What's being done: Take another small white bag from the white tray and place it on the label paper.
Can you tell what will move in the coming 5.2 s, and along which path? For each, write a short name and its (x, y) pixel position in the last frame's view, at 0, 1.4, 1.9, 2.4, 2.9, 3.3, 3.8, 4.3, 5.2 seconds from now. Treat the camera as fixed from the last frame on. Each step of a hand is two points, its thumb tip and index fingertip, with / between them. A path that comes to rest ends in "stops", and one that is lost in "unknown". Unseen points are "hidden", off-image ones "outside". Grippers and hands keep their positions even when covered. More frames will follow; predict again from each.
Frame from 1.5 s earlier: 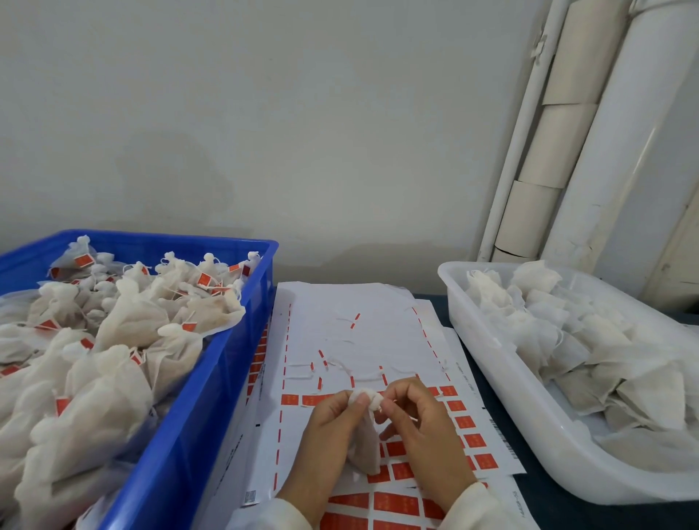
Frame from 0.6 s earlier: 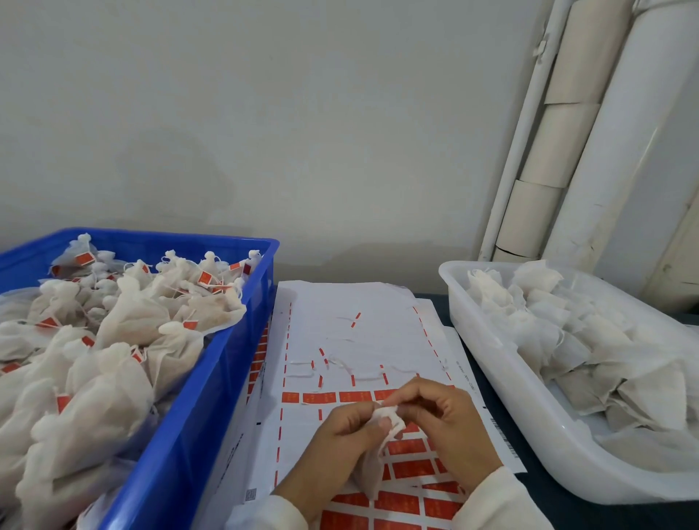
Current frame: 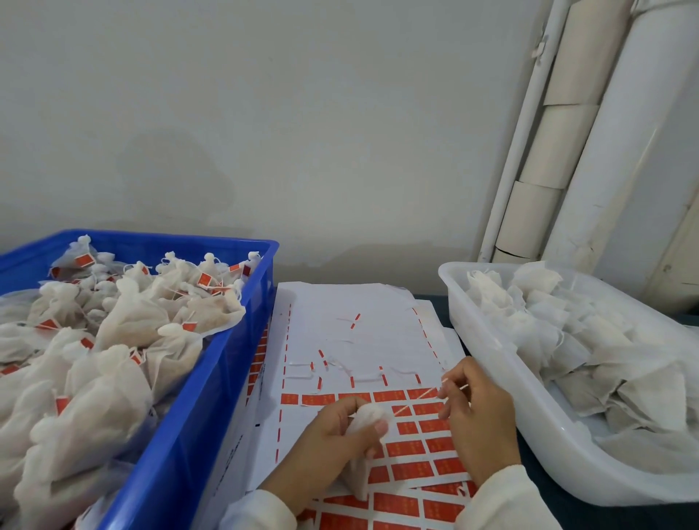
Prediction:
left hand: (384, 406)/(380, 400) (372, 394)/(390, 423) (366, 391)/(382, 396) (364, 388)/(369, 399) (371, 394)/(370, 400) (371, 393)/(376, 391) (364, 391)/(355, 374) (371, 394)/(377, 393) (374, 407)/(376, 403)
right hand: (440, 375)/(441, 385) (387, 401)/(382, 410) (378, 406)/(374, 409) (392, 387)/(372, 402) (382, 407)/(373, 408) (380, 405)/(373, 406) stops

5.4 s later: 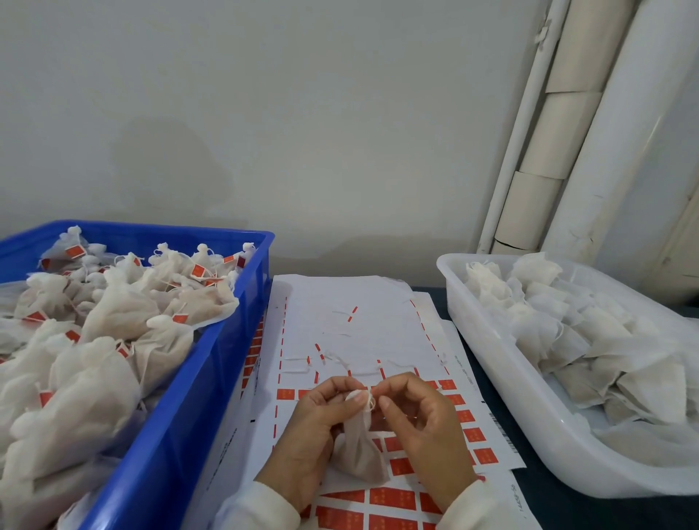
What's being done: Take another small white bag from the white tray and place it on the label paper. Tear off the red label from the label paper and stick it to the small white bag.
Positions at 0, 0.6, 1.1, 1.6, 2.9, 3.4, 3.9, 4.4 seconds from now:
small white drawstring bag: (357, 446) (357, 446) (356, 445) (356, 441) (359, 432) (361, 433) (356, 442) (281, 442)
left hand: (371, 399)/(371, 393) (373, 398)/(371, 394) (365, 390)/(366, 386) (365, 388)/(364, 384) (369, 382)/(368, 379) (370, 380)/(365, 383) (375, 388)/(371, 392) (287, 388)/(287, 391)
right hand: (372, 396)/(369, 395) (371, 405)/(373, 408) (374, 399)/(380, 410) (386, 390)/(378, 398) (393, 392)/(403, 414) (393, 390)/(402, 399) (404, 374)/(411, 393) (348, 488)/(344, 413)

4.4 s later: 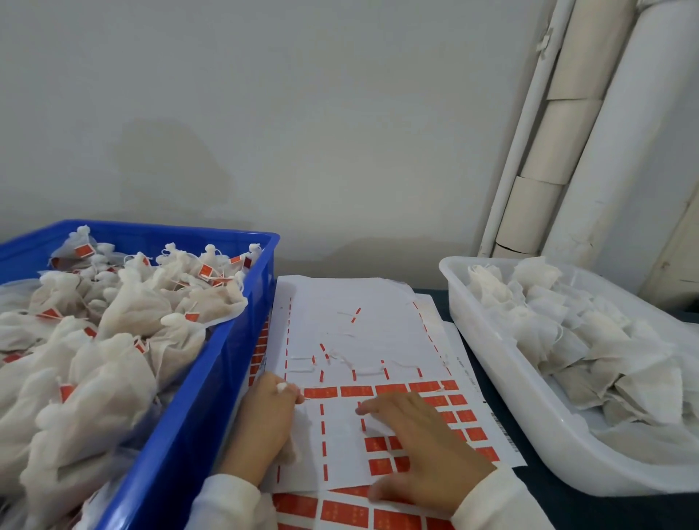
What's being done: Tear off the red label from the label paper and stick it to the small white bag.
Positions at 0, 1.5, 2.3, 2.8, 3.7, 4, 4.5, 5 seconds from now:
red sticker label: (380, 467) (380, 467) (380, 467) (380, 467) hidden hidden (385, 435) (417, 439)
white sheet of red labels: (365, 377) (365, 373) (367, 367) (376, 358) (375, 367) (384, 370) stops
left hand: (293, 386)/(292, 389) (372, 460)/(371, 420) (370, 427)/(361, 408) (376, 434)/(367, 414) (393, 427)/(383, 424) (386, 458)/(378, 445) (380, 461)/(374, 453) (386, 442)/(381, 428)
right hand: (353, 483)/(349, 411) (381, 466)/(378, 413) (397, 490)/(387, 438) (391, 416)/(394, 420) (374, 409)/(376, 415) (370, 436)/(373, 440) (379, 423)/(384, 432) (411, 406)/(411, 419)

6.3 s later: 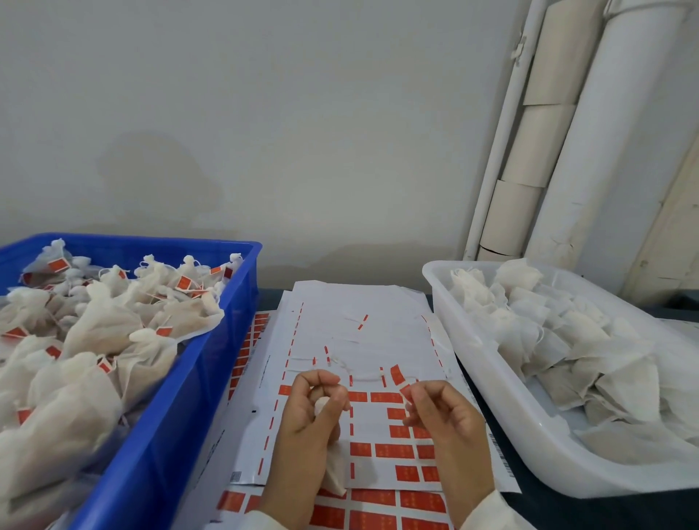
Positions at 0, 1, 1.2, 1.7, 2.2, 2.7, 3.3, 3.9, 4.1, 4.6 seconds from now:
small white drawstring bag: (331, 457) (346, 480) (359, 487) (358, 484) (356, 485) (355, 487) (356, 481) stops
red sticker label: (402, 381) (379, 384) (380, 385) (409, 376) (375, 413) (377, 411) (369, 418) (362, 415) stops
left hand: (342, 387)/(339, 381) (375, 410)/(375, 418) (374, 414)/(383, 433) (373, 407)/(381, 416) (379, 416)/(386, 412) (375, 402)/(383, 403) (367, 383)/(372, 391) stops
right hand: (411, 387)/(402, 396) (386, 398)/(382, 419) (395, 395)/(387, 412) (424, 384)/(424, 372) (389, 401)/(386, 395) (397, 403)/(390, 395) (378, 406)/(372, 396) (375, 401)/(372, 390) (374, 402)/(374, 393) (366, 402)/(380, 386)

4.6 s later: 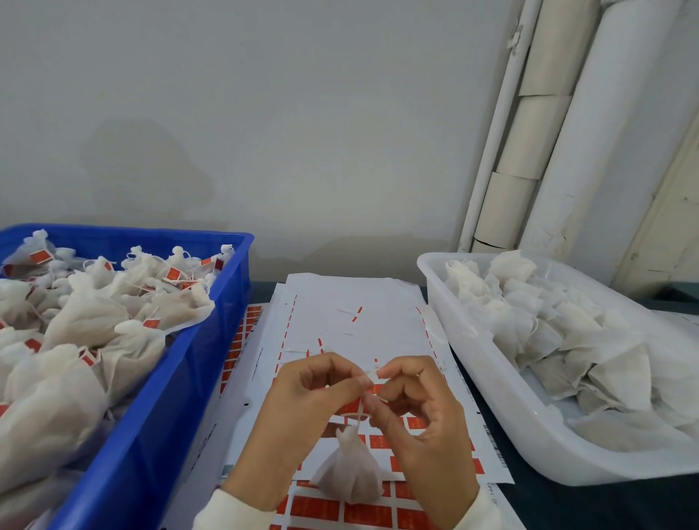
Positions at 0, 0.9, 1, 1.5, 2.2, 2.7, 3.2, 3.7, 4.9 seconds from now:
small white drawstring bag: (349, 469) (354, 465) (356, 462) (368, 478) (351, 471) (354, 476) (355, 478) (357, 479) (359, 475)
red sticker label: (358, 404) (364, 394) (368, 391) (387, 413) (374, 397) (378, 397) (381, 404) (383, 403) (372, 391)
left hand: (367, 376)/(370, 379) (340, 380)/(343, 362) (345, 383)/(344, 370) (388, 405)/(402, 429) (375, 406)/(376, 413) (369, 392)/(374, 396) (375, 403)/(383, 409) (382, 401)/(389, 407) (374, 401)/(378, 411)
right hand: (361, 393)/(375, 378) (365, 388)/(373, 394) (369, 387)/(378, 393) (386, 402)/(390, 402) (384, 401)/(380, 388) (387, 394)/(388, 408) (385, 388)/(385, 394) (382, 385)/(387, 404) (377, 381)/(378, 403)

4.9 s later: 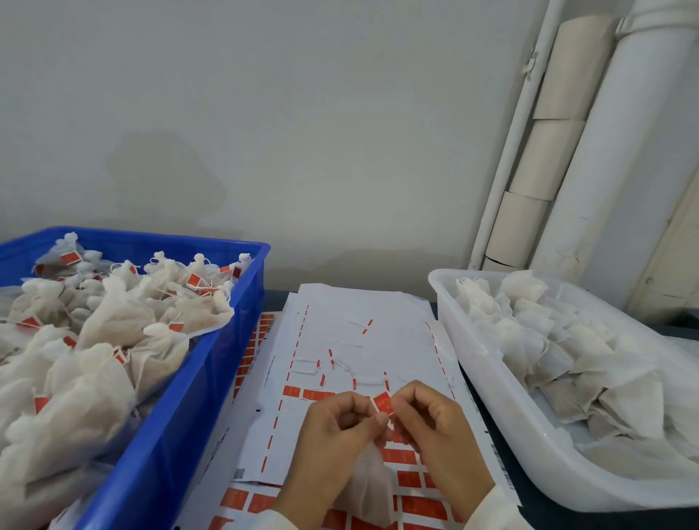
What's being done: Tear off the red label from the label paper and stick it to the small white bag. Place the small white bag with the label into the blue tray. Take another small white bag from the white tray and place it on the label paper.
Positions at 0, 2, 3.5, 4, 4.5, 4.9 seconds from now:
small white drawstring bag: (368, 485) (49, 337) stops
small white drawstring bag: (632, 397) (632, 397) (640, 349) (408, 382) (360, 417) (346, 409)
left hand: (384, 414)/(388, 423) (302, 390)/(318, 400) (316, 386)/(333, 396) (340, 376)/(347, 369) (350, 408)/(346, 426) (336, 383)/(334, 395)
right hand: (387, 394)/(387, 415) (317, 292)/(310, 281) (649, 317)/(663, 336) (414, 348)/(420, 363) (337, 409)/(329, 387) (371, 395)/(378, 405)

